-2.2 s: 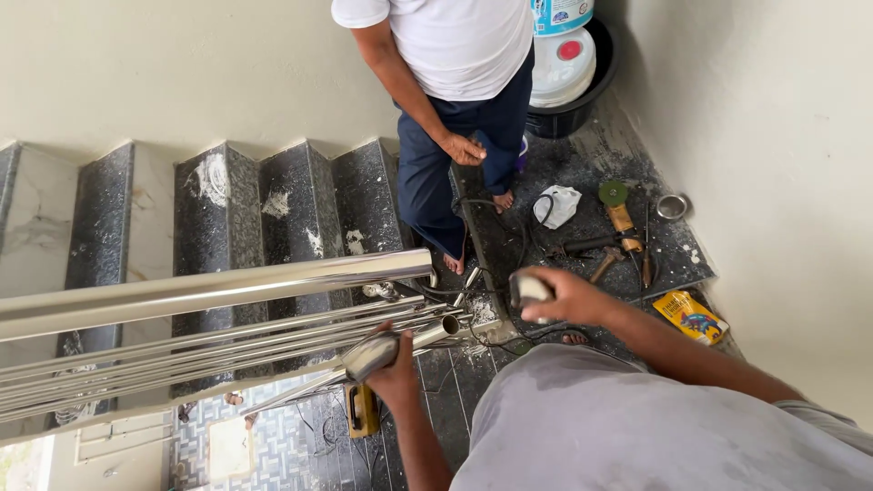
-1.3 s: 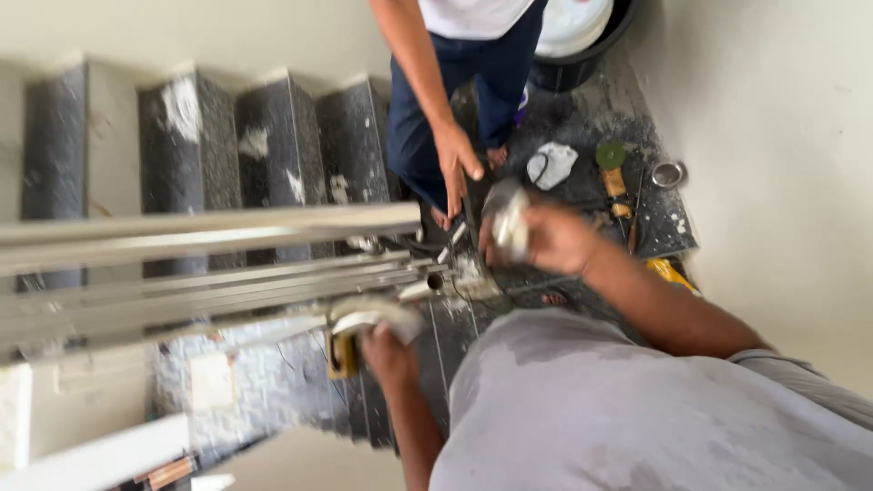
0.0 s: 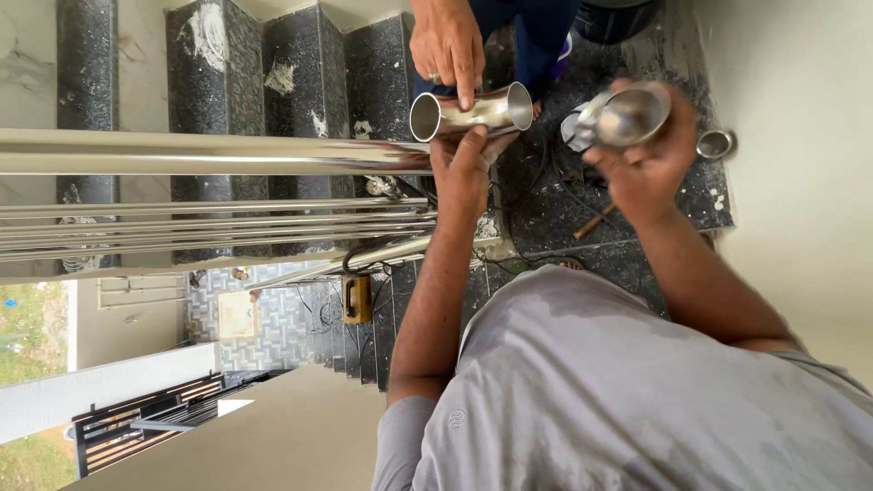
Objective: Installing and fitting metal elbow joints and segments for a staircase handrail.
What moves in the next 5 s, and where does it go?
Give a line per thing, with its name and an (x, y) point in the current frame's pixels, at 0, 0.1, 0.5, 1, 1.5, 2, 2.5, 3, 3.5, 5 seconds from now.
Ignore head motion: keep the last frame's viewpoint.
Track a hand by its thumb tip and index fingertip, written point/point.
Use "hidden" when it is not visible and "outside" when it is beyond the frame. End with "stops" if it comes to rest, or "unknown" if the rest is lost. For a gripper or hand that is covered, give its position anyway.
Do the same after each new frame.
polished steel elbow joint: (471, 113) (466, 110) (471, 108) (477, 115) (473, 108) (495, 75) (502, 65) (509, 66) (525, 49) outside
polished steel elbow joint: (622, 117) (583, 134) (509, 193) (508, 176) (518, 154) (529, 140) (520, 142) (561, 132) (582, 65) (568, 158)
left hand: (474, 125)/(463, 104) (476, 125)/(461, 100) (488, 126)/(476, 109) (495, 131)/(461, 102) (492, 123)/(462, 99) (510, 93)/(489, 74) (504, 89)/(489, 74) (538, 74)/(487, 53) (554, 60)/(501, 43) outside
right hand: (593, 152)/(653, 79) (570, 171)/(620, 99) (501, 211)/(492, 104) (497, 195)/(510, 89) (499, 171)/(505, 80) (511, 148)/(517, 61) (503, 145)/(501, 58) (553, 120)/(549, 59) (581, 111)/(552, 16) (554, 176)/(554, 132)

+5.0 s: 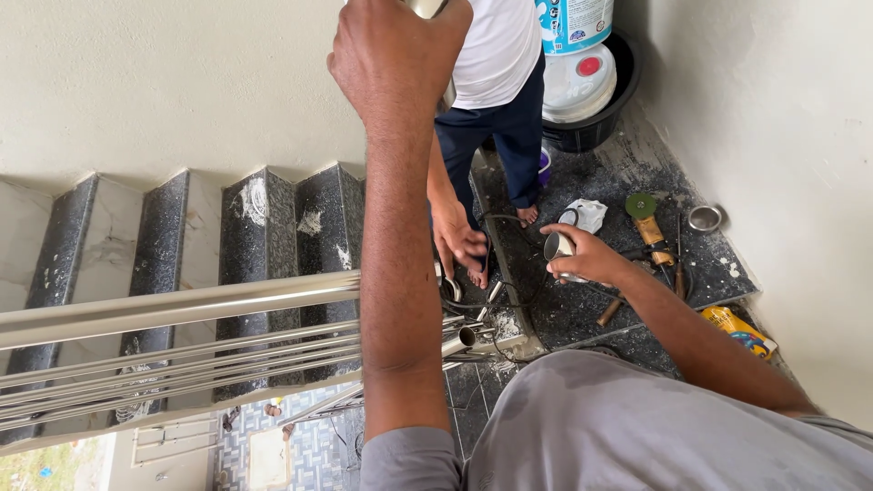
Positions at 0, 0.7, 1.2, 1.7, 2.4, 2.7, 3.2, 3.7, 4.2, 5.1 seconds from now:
polished steel elbow joint: (434, 16) (395, 271) (447, 367) (520, 349) (511, 328) (510, 324) (511, 310) (506, 306) (518, 309) (518, 306)
polished steel elbow joint: (559, 251) (595, 248) (593, 269) (585, 246) (529, 303) (516, 297) (523, 294) (534, 298) (541, 306) (525, 259)
left hand: (454, 6)/outside (358, 244)/(353, 236) (435, 360)/(436, 352) (500, 345)/(489, 347) (494, 340)/(502, 331) (494, 337)/(501, 327) (495, 332)/(509, 317) (492, 336)/(483, 338) (517, 342)/(504, 309) (517, 338)/(503, 307)
right hand: (551, 268)/(542, 232) (580, 259)/(576, 223) (578, 255)/(573, 247) (586, 247)/(551, 225) (518, 323)/(516, 299) (509, 320)/(502, 290) (510, 319)/(506, 284) (517, 316)/(517, 282) (524, 321)/(525, 290) (531, 261)/(528, 252)

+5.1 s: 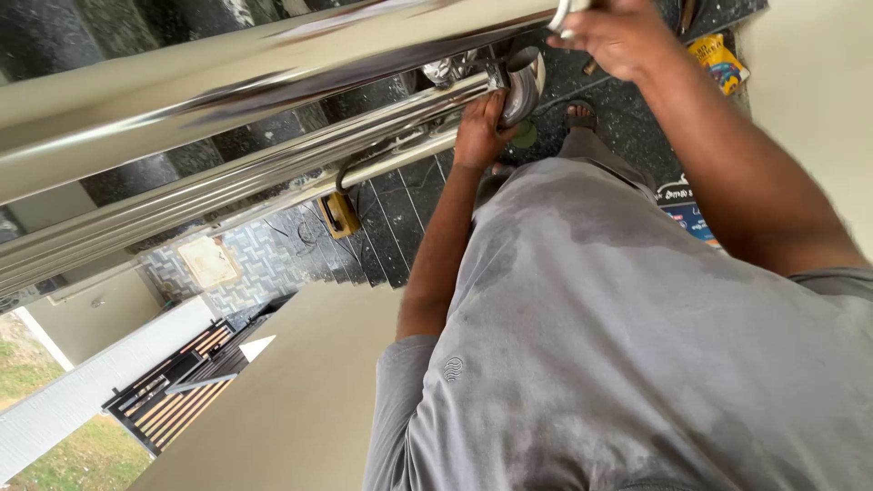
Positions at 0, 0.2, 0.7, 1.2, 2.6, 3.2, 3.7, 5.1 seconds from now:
polished steel elbow joint: (522, 87) (522, 91) (525, 93) (575, 47) (476, 77) (464, 86) (457, 95) (456, 100)
polished steel elbow joint: (565, 14) (519, 45) (514, 42) outside (469, 26) (457, 39) (452, 54) (450, 57)
left hand: (514, 127)/(504, 88) (516, 127)/(504, 89) (518, 129)/(507, 89) (556, 88)/(554, 47) (467, 110)/(453, 72) (462, 114)/(436, 84) (461, 119)/(431, 89) (459, 126)/(435, 94)
right hand: (576, 17)/(568, 2) (524, 42)/(517, 11) (535, 54)/(520, 34) (599, 20)/(566, 3) (482, 47)/(466, 30) (464, 49)/(451, 43) (457, 53)/(457, 56) (456, 47)/(439, 51)

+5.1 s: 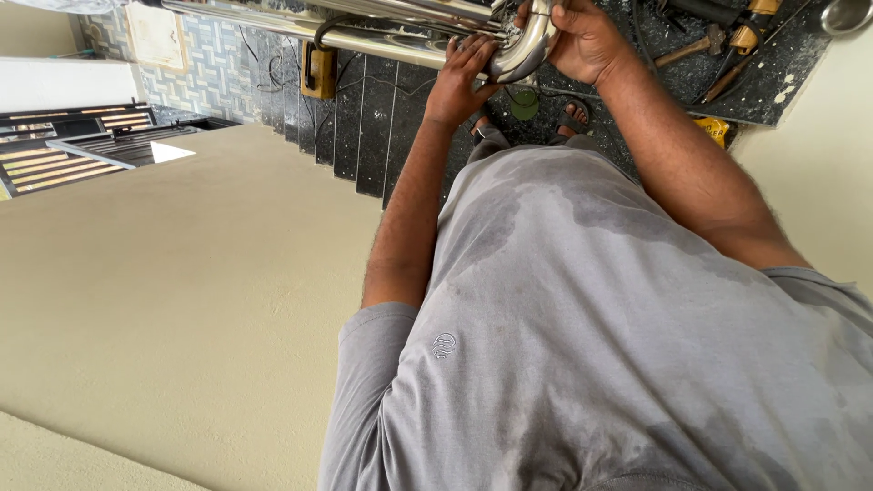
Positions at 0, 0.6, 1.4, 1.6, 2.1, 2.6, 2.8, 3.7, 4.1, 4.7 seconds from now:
polished steel elbow joint: (543, 15) (543, 18) (542, 20) (543, 19) (543, 19) (549, 25) (555, 37) (541, 0) outside outside
left hand: (501, 87)/(495, 39) (498, 89)/(493, 42) (497, 89)/(492, 45) (497, 91)/(492, 45) (499, 89)/(495, 43) (502, 93)/(499, 49) (501, 107)/(499, 64) (487, 107)/(447, 95) (417, 56)/(466, 10) (468, 76)/(483, 84)
right hand: (556, 8)/outside (552, 18)/outside (548, 18)/(552, 13) (547, 15)/(553, 14) (549, 19)/(549, 8) (553, 29)/outside (554, 39)/(535, 3) (534, 38)/(522, 9) (533, 37)/(520, 8) (527, 33)/(513, 2)

